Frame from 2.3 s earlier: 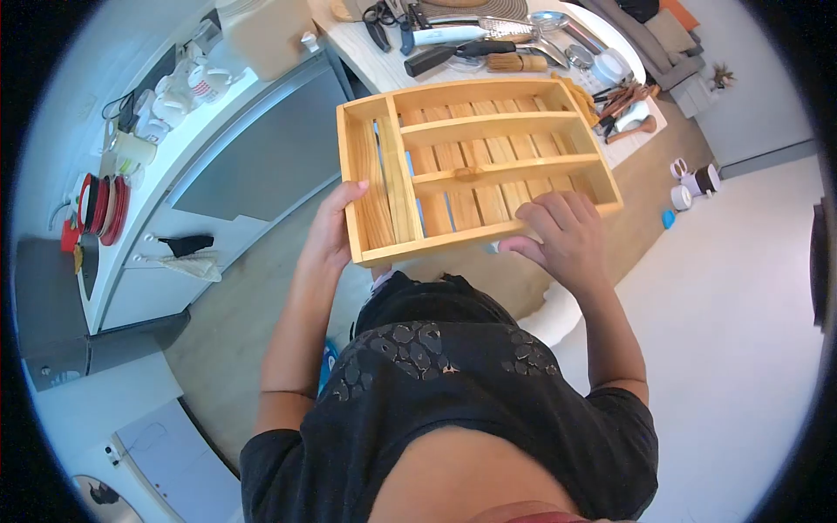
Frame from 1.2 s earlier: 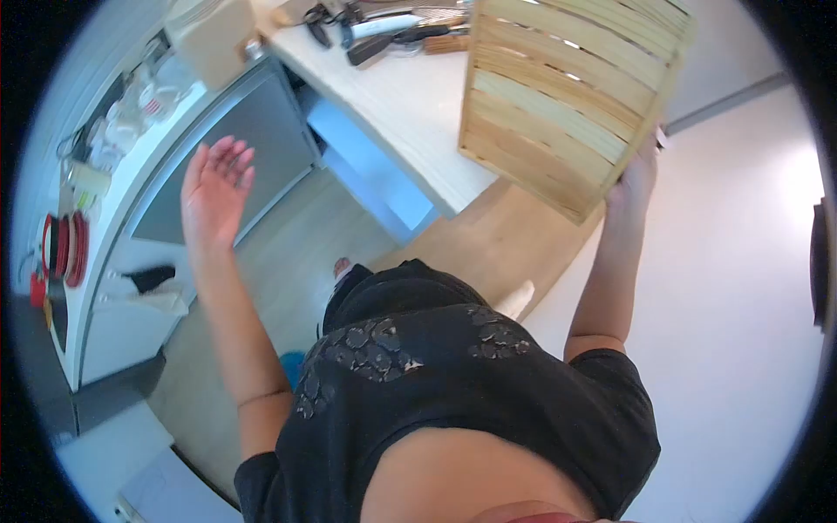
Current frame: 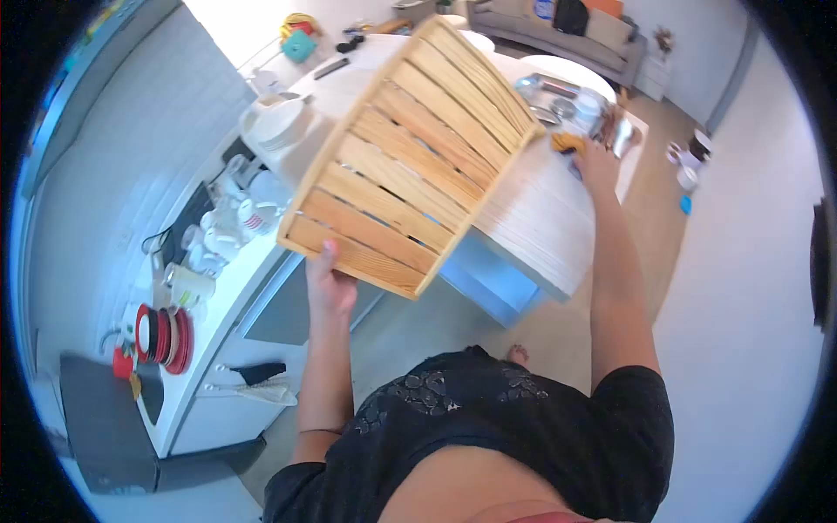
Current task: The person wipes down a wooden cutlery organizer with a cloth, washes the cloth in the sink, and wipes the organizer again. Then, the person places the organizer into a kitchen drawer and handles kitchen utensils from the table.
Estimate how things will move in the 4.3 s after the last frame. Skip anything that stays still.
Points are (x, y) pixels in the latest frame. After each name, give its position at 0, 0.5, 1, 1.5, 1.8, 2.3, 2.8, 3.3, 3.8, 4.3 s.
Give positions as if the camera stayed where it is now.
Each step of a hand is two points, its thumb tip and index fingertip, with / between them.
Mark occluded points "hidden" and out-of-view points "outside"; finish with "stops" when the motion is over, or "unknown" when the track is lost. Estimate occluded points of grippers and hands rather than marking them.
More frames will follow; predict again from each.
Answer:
wooden cutlery organizer: (408, 160) (463, 151) (452, 166) (450, 141) (459, 154) (474, 171) (400, 193) (406, 163) (402, 142) (408, 171)
yellow cloth: (568, 143) (368, 168) (446, 96) (299, 203) (292, 179) (332, 165) (470, 270) (488, 179) (486, 162) (394, 43)
left hand: (322, 241)/(321, 218) (374, 213)/(356, 188) (389, 233)/(364, 191) (293, 212)/(321, 162) (282, 219)/(322, 172) (288, 209)/(337, 160) (228, 223)/(263, 186) (240, 243)/(267, 209) (252, 241)/(275, 213) (274, 236)/(292, 210)
right hand: (577, 153)/(587, 142) (395, 199)/(387, 159) (460, 110)/(464, 72) (345, 254)/(315, 226) (333, 262)/(295, 243) (364, 223)/(340, 187) (484, 299)/(464, 293) (494, 199)/(480, 195) (505, 176)/(504, 168) (427, 56)/(415, 24)

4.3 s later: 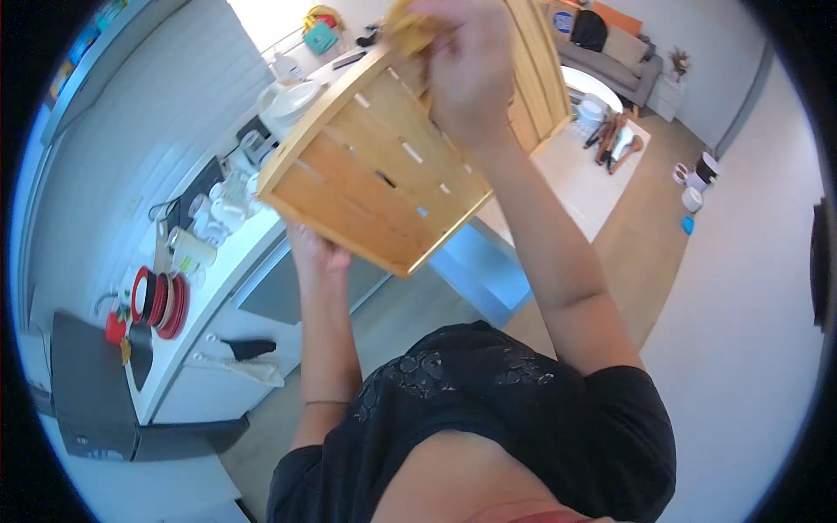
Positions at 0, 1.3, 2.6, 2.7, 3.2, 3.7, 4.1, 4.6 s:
wooden cutlery organizer: (412, 144) (344, 152) (312, 287) (320, 276) (331, 280) (290, 285) (338, 286) (405, 314)
yellow cloth: (408, 29) (471, 63) (563, 205) stops
white kitchen drawer with gray front: (281, 281) (281, 281) (281, 281) (281, 281) (281, 281) (281, 281) (281, 281) (280, 248)
left hand: (284, 188)/(303, 169) (228, 230)/(256, 202) (222, 364)/(217, 298) (229, 315)/(226, 299) (289, 324)/(305, 320) (253, 303)/(256, 289) (285, 273)/(281, 257) (289, 262)/(274, 246)
right hand: (432, 37)/(423, 10) (469, 43)/(469, 33) (386, 301)/(367, 272) (384, 300)/(366, 282) (389, 301)/(374, 291) (325, 246)/(313, 215) (387, 286)/(386, 261) (432, 318)/(439, 294)

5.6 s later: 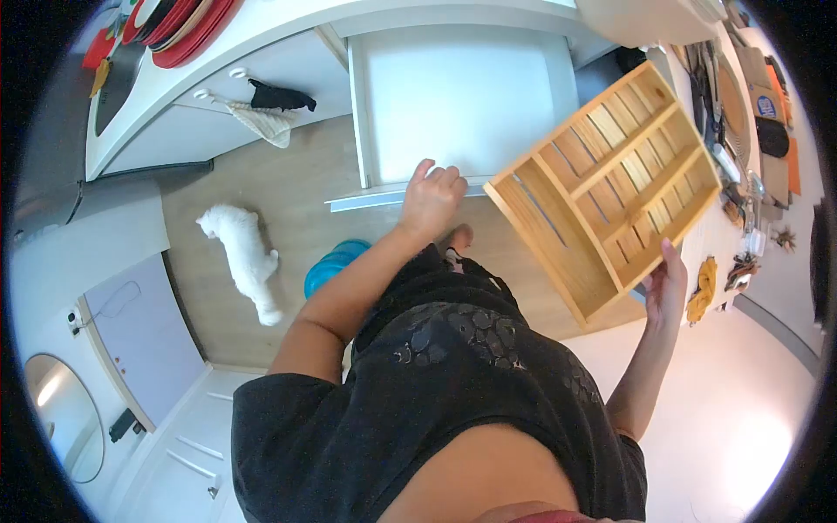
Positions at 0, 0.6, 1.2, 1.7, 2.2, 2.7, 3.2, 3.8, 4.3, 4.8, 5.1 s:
wooden cutlery organizer: (608, 194) (462, 86) (427, 62) (420, 61) (420, 59) (423, 60) (429, 57) stops
white kitchen drawer with gray front: (460, 124) (470, 151) (477, 140) stops
metal dough scraper with wooden grip: hidden hidden hidden hidden hidden hidden hidden (689, 45) (689, 45) (689, 40) (707, 49)
left hand: (455, 192)/(455, 192) (394, 196)/(395, 185) (327, 194)/(329, 189) (326, 192)/(326, 187) (324, 194)/(325, 192) (327, 194)/(328, 193) (326, 164)/(328, 162) (478, 123)/(480, 117) (599, 173)/(600, 166) (568, 183)/(563, 178) (624, 162)/(616, 158)
right hand: (669, 241)/(657, 234) (495, 114)/(487, 120) (431, 90)/(429, 92) (426, 91)/(425, 94) (424, 88)/(425, 93) (427, 85)/(428, 89) (433, 112)/(440, 117) (694, 221)/(693, 219) (717, 98)/(721, 97) (679, 33)/(683, 26) (712, 48)/(710, 45)

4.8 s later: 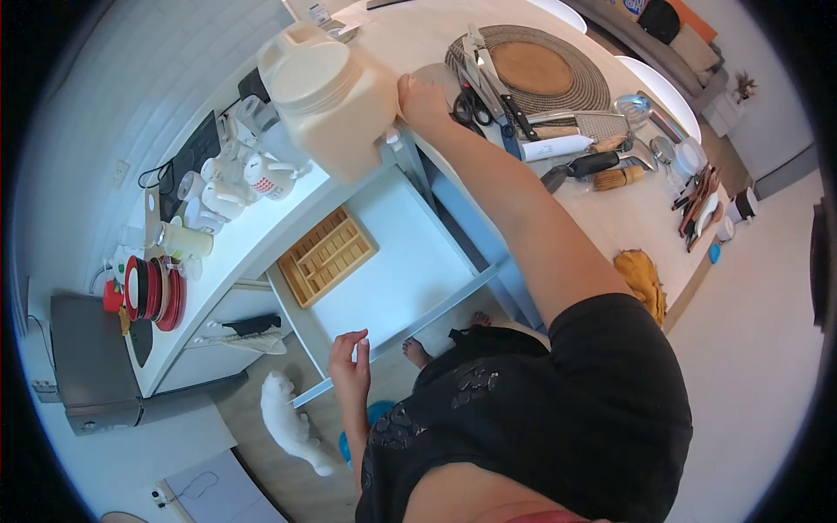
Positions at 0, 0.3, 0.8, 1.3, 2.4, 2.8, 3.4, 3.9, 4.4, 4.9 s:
metal dough scraper with wooden grip: (425, 85) (438, 74) (464, 55) (507, 65) (376, 235) (375, 258) (250, 383) (246, 435) (256, 421) (260, 411)
slotted metal spatula with wooden handle: (595, 127) (595, 127) (595, 127) (595, 127) (595, 127) (618, 107) (422, 96) (282, 314) (288, 299) (291, 291)
left hand: (363, 340)/(364, 335) (385, 298)/(386, 295) (441, 208)/(443, 204) (459, 152)/(451, 140) (355, 249)/(361, 242) (354, 268)/(359, 265) (251, 396)/(253, 392) (245, 446)/(247, 442) (253, 432)/(255, 430) (256, 420)/(258, 418)
right hand: (407, 96)/(408, 84) (430, 72)/(431, 70) (473, 43)/(483, 39) (536, 58)/(535, 43) (566, 129)/(561, 118) (581, 88)/(571, 75) (527, 297)/(487, 276) (294, 343)/(295, 321) (292, 318)/(292, 300) (297, 309)/(293, 290)

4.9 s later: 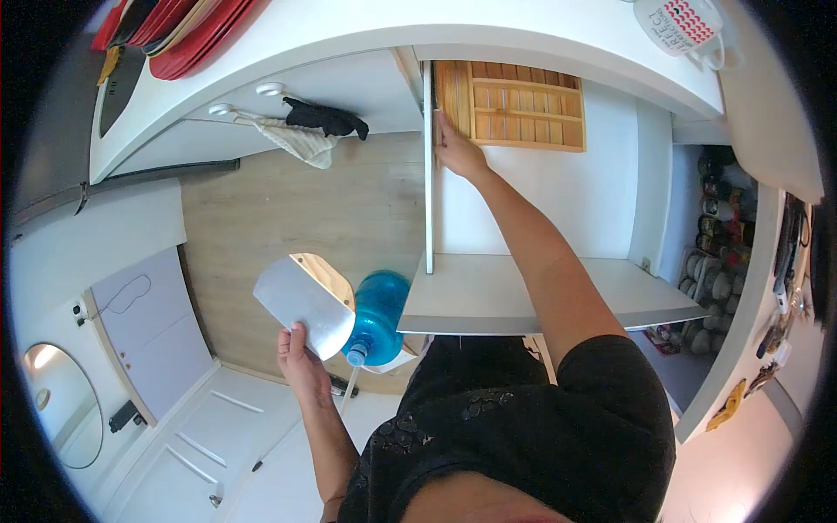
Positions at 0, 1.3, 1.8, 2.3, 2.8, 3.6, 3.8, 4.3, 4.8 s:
metal dough scraper with wooden grip: (306, 303) (487, 149) (446, 94) (439, 96) stops
slotted metal spatula with wooden handle: (437, 111) (436, 132) (436, 132) (436, 132) hidden hidden hidden hidden hidden
left hand: (295, 323)/(297, 316) (367, 195)/(367, 185) (326, 268)/(335, 262) (324, 274)/(332, 268) (335, 262)/(345, 247) (733, 323)/(728, 309) (755, 333)/(751, 320) (782, 307)/(776, 296) (790, 262)/(790, 235)
right hand: (436, 144)/(441, 111) (515, 134)/(518, 149) (438, 83)/(457, 95) (435, 80)/(446, 93) (567, 219)/(564, 218) (732, 409)/(742, 392) (784, 374)/(786, 360) (796, 245)/(804, 237) (803, 243)/(804, 238)

